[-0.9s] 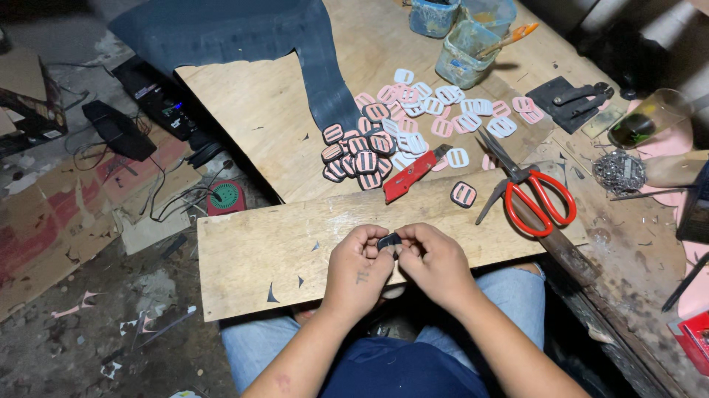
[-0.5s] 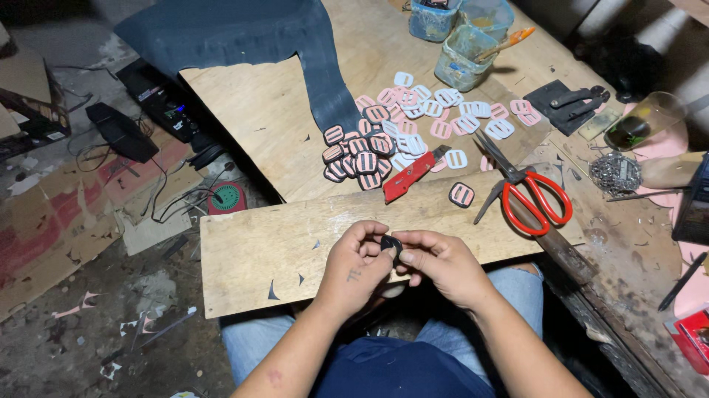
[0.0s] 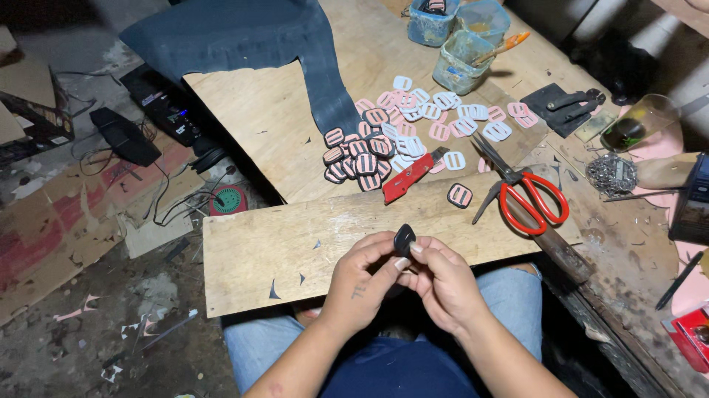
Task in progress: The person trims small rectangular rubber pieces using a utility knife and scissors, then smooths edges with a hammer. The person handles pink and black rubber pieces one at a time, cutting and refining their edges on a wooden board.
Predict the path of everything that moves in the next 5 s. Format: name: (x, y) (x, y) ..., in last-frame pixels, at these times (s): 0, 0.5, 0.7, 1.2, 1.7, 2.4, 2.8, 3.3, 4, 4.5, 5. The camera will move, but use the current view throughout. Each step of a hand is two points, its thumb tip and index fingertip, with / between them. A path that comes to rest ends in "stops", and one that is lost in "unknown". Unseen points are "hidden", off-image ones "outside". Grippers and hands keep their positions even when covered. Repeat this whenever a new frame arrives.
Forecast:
pink and black rubber buckle piece: (404, 239) (396, 258) (397, 262) (392, 260) (402, 267) (377, 249) (373, 246) (374, 244) (377, 245) (375, 242) (374, 234)
red-handled scissors: (516, 185) (516, 185) (516, 185) (516, 185) (516, 185) (514, 182) (466, 167) (437, 157) stops
wooden-handled hammer: (537, 230) (537, 230) (537, 230) (537, 230) (537, 230) (537, 230) (529, 219) (519, 206) (430, 262) (429, 256) (435, 260)
left hand: (400, 262)/(402, 244) (383, 259)/(389, 257) (391, 263)/(403, 259) (393, 268)/(391, 247) (401, 273)/(404, 253) (380, 272)/(375, 255) (379, 261)/(371, 242) (377, 258)/(379, 246) (377, 258)/(377, 245) (375, 256)/(378, 244) (370, 256)/(374, 237)
right hand: (418, 247)/(409, 247) (411, 258)/(407, 251) (407, 260)/(407, 254) (407, 267)/(399, 255) (417, 274)/(414, 268) (527, 201)/(542, 188) (478, 190)/(497, 170) (491, 203)/(509, 186) (433, 275)/(424, 244) (429, 268)/(432, 258) (434, 276)/(431, 254)

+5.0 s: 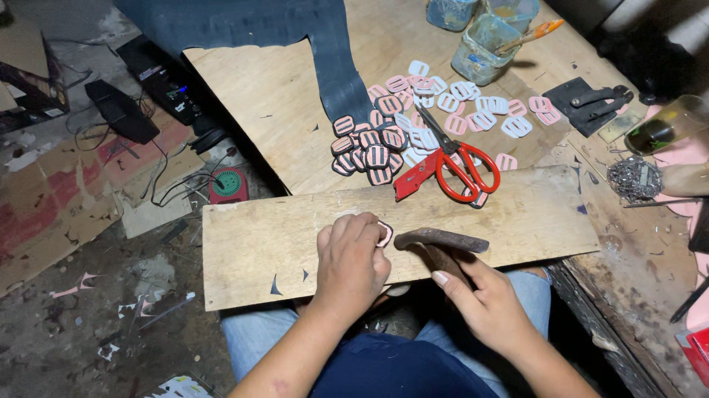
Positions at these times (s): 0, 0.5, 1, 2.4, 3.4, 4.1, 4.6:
pink and black rubber buckle piece: (382, 233) (375, 228) (377, 228) (390, 236) (395, 252) (395, 237) (402, 249)
wooden-handled hammer: (446, 264) (428, 257) (436, 254) (433, 258) (444, 264) (466, 272) (457, 294)
left hand: (377, 256)/(383, 236) (378, 248)/(375, 234) (378, 248)/(377, 240) (382, 255)/(378, 243) (381, 252)/(386, 227) (394, 249)/(393, 227) (394, 259)/(398, 248)
right hand: (442, 279)/(440, 256) (421, 271)/(419, 252) (432, 266)/(428, 251) (430, 267)/(427, 242) (441, 274)/(441, 250) (459, 288)/(472, 258) (433, 301)/(433, 287)

